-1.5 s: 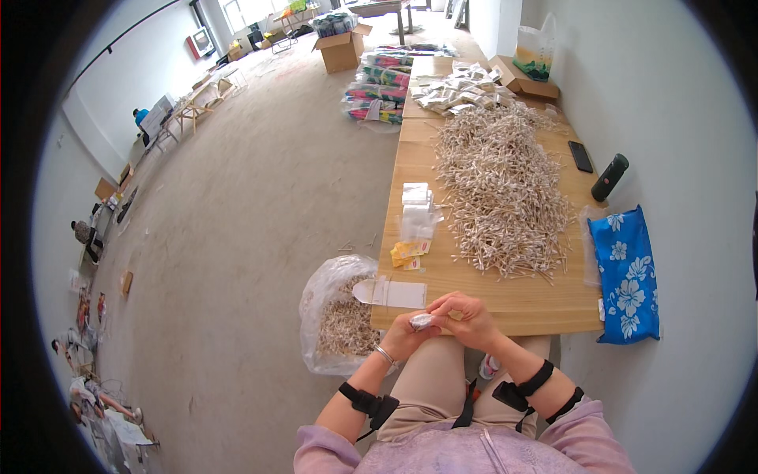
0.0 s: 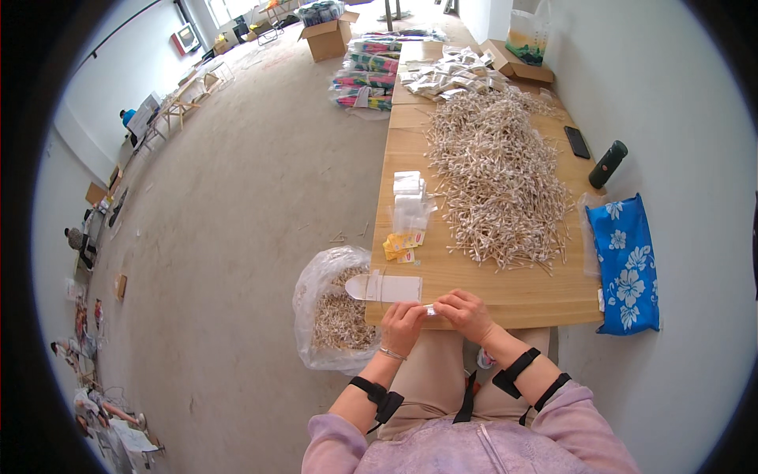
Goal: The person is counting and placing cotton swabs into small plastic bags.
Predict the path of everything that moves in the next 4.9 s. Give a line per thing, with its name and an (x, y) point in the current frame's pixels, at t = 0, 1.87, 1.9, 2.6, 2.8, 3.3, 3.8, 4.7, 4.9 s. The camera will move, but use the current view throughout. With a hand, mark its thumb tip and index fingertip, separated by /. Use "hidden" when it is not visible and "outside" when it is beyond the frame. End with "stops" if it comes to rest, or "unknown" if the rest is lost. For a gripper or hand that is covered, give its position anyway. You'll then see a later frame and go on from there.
right hand: (444, 313)/(439, 307) (437, 313)/(438, 307) (438, 313)/(438, 306) (430, 309)/(429, 304) (431, 308)/(431, 303) (436, 305)/(440, 302) (436, 306)/(438, 305) (435, 300)/(438, 298) (434, 309)/(437, 307)

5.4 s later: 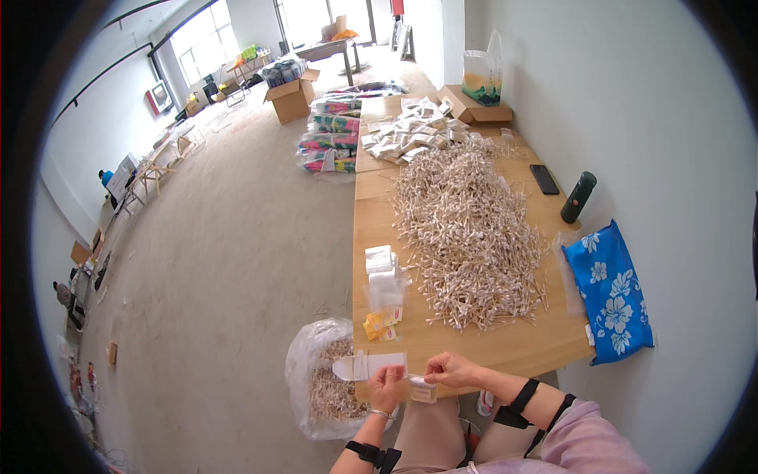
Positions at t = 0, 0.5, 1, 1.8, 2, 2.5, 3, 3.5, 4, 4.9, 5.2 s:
empty small clear plastic bag: hidden hidden (385, 294) (399, 294) (393, 332) (357, 362) (348, 371) (349, 371) (350, 371) (346, 369) (339, 370)
left hand: (395, 366)/(401, 367) (395, 365)/(394, 361) (399, 366)/(397, 363) (394, 356)/(393, 352) (385, 348)/(393, 341) (353, 365)/(351, 359) (347, 384)/(343, 375) (354, 384)/(353, 382) (351, 384)/(348, 385) (344, 378)/(338, 382) (352, 379)/(351, 384)
right hand: (426, 379)/(428, 377) (453, 217)/(453, 220) (399, 294)/(404, 283) (418, 284)/(420, 284) (405, 318)/(405, 320) (383, 350)/(386, 354) (360, 361)/(363, 366) (355, 378)/(363, 379) (356, 382)/(365, 383) (356, 376)/(360, 371) (362, 375)/(366, 371)

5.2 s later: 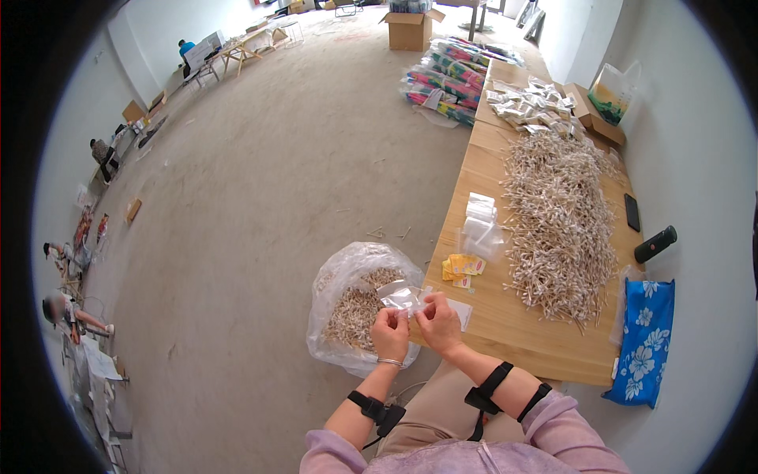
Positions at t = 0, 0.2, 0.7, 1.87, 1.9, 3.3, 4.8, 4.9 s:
empty small clear plastic bag: (400, 296) (398, 297) (379, 289) (393, 301) (393, 301) (397, 296) stops
left hand: (405, 310)/(401, 315) (399, 314)/(391, 316) (379, 300)/(380, 303) (402, 315)/(391, 312) (403, 316)/(392, 312) (500, 330)/(507, 301) (504, 306)/(508, 288) (495, 307)/(501, 295)
right hand: (419, 310)/(424, 308) (410, 317)/(414, 316) (398, 289)/(399, 290) (414, 294)/(411, 292) (413, 294)/(411, 292) (573, 295)/(590, 286) (531, 301)/(531, 281) (533, 300)/(531, 282)

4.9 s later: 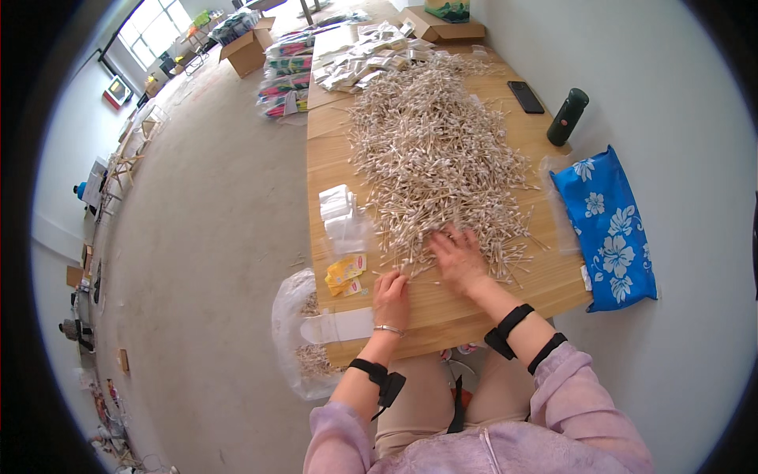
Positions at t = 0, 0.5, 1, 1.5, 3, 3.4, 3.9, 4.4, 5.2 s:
small bunch of cotton swabs: hidden (404, 274) (403, 278) (403, 281) (398, 307) (404, 301) (405, 302) (416, 301) (402, 306)
single cotton swab: hidden hidden hidden hidden hidden hidden (416, 268) (365, 326) hidden
left hand: (407, 288)/(406, 273) (401, 286)/(395, 270) (395, 290)/(393, 284) (396, 294)/(394, 289) (401, 315)/(384, 289) (405, 312)/(388, 283) (401, 312)/(384, 288) (351, 321)/(354, 320) (357, 347)/(343, 330)
right hand: (444, 260)/(432, 242) (442, 284)/(438, 263) (448, 270)/(444, 257) (435, 298)/(433, 291) (409, 287)/(407, 280) (417, 280)/(416, 277) (429, 273)/(428, 269) (380, 319)/(378, 314) (409, 328)/(413, 286)

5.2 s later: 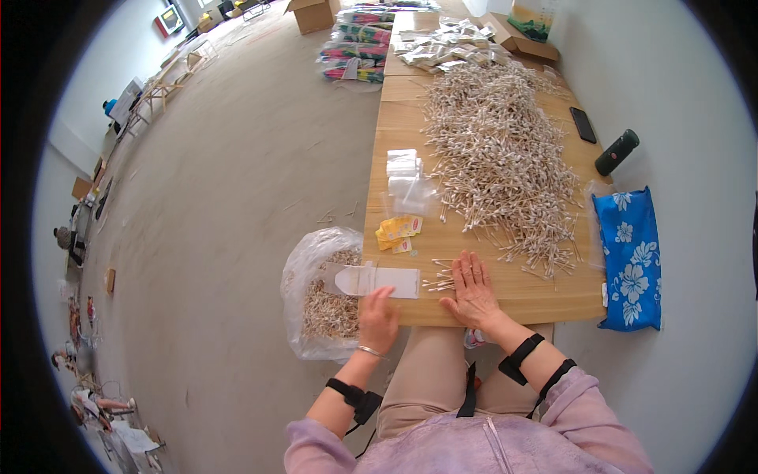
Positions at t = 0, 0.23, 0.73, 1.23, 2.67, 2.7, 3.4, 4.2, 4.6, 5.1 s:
left hand: (389, 306)/(382, 285) (426, 300)/(423, 275) (430, 291)/(430, 273) (431, 288)/(421, 266) (306, 336)/(292, 329) (310, 333)/(296, 325) (427, 286)/(427, 280) (427, 277)/(429, 277) (408, 306)/(404, 310) (312, 319)/(299, 311)
right hand: (442, 300)/(457, 260) (443, 309)/(454, 268) (448, 298)/(454, 267) (449, 274)/(450, 269) (462, 277)/(464, 276) (457, 278)/(460, 276) (460, 281)/(463, 277) (431, 289)/(436, 285) (417, 313)/(419, 316) (458, 285)/(461, 287)

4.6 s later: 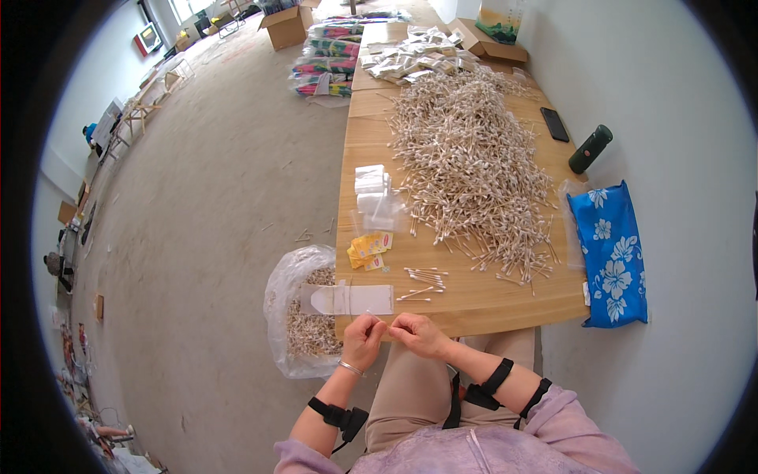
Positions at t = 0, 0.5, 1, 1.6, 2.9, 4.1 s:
left hand: (384, 323)/(380, 327) (293, 340)/(280, 333) (400, 313)/(400, 303) (417, 299)/(414, 282) (424, 305)/(417, 281) (427, 307)/(418, 285)
right hand: (393, 329)/(396, 331) (432, 298)/(436, 299) (432, 290)/(435, 287) (433, 288)/(433, 282) (456, 270)/(458, 261) (438, 260)/(441, 258)

